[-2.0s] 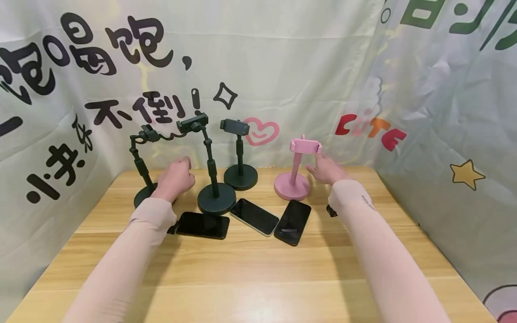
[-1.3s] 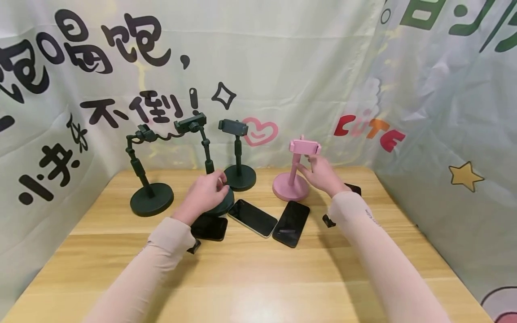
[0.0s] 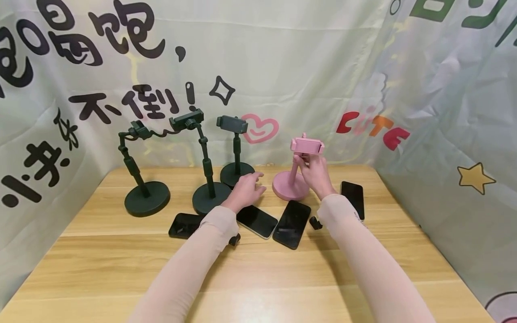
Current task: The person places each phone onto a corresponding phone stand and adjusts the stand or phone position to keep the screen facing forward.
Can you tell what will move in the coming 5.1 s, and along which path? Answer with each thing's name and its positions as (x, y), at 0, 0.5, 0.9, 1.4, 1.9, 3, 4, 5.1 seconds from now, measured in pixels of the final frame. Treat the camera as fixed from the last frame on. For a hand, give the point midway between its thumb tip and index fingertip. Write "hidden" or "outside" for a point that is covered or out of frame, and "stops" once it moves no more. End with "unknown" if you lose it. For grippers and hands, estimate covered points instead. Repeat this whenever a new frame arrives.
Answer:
pink phone stand: (294, 170) (294, 170) (294, 169) (292, 167) (292, 167) (282, 180) (270, 198) (260, 233)
left hand: (269, 181) (274, 182) (277, 182) (278, 181) (280, 183) (268, 193) (258, 211) (249, 242)
right hand: (302, 151) (302, 150) (301, 150) (299, 147) (298, 147) (290, 156) (277, 175) (266, 205)

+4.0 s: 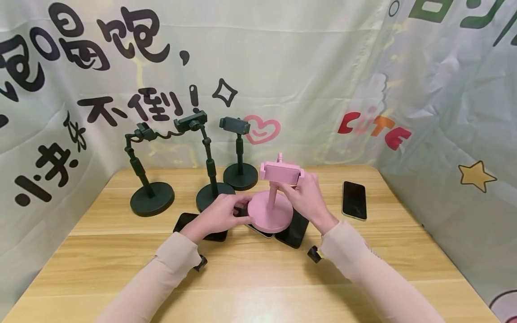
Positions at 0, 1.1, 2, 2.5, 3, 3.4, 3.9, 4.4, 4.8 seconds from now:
pink phone stand: (272, 197) (262, 232) (253, 248) (256, 236) (260, 229) stops
left hand: (260, 211) (251, 241) (243, 256) (246, 247) (249, 242) (248, 241) (250, 226) (248, 206) (249, 205)
right hand: (279, 175) (268, 204) (261, 220) (263, 211) (263, 204) (272, 205) (299, 201) (319, 214) (315, 221)

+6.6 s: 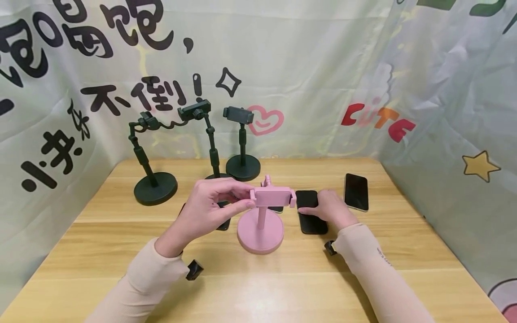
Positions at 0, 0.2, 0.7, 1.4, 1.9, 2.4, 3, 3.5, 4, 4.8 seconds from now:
black smartphone: (310, 213) (311, 213) (313, 215) (313, 213) (311, 204) (309, 200) (308, 193) (313, 183) (319, 174) (340, 162)
right hand: (314, 212) (314, 213) (314, 211) (311, 201) (311, 190) (315, 181) (314, 175) (314, 167) (320, 160) (345, 141)

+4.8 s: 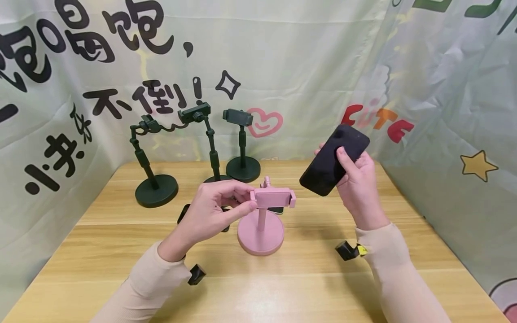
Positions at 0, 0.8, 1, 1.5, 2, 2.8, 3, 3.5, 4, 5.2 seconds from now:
black smartphone: (334, 161) (339, 148) (332, 147) (308, 150) (297, 155) (292, 165) (292, 164) (291, 169) (284, 175) (281, 176)
right hand: (343, 141) (353, 123) (346, 122) (318, 130) (304, 138) (291, 158) (290, 158) (290, 165) (279, 172) (284, 152)

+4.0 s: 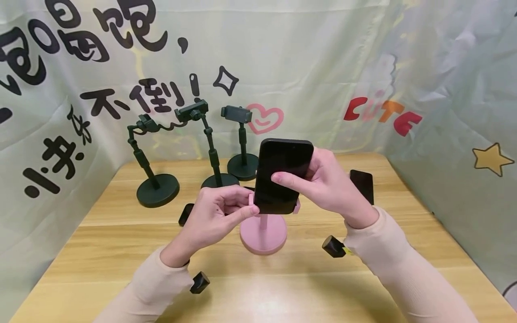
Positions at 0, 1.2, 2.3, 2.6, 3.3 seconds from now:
black smartphone: (282, 176) (279, 177) (277, 193) stops
right hand: (276, 173) (281, 152) (281, 173) stops

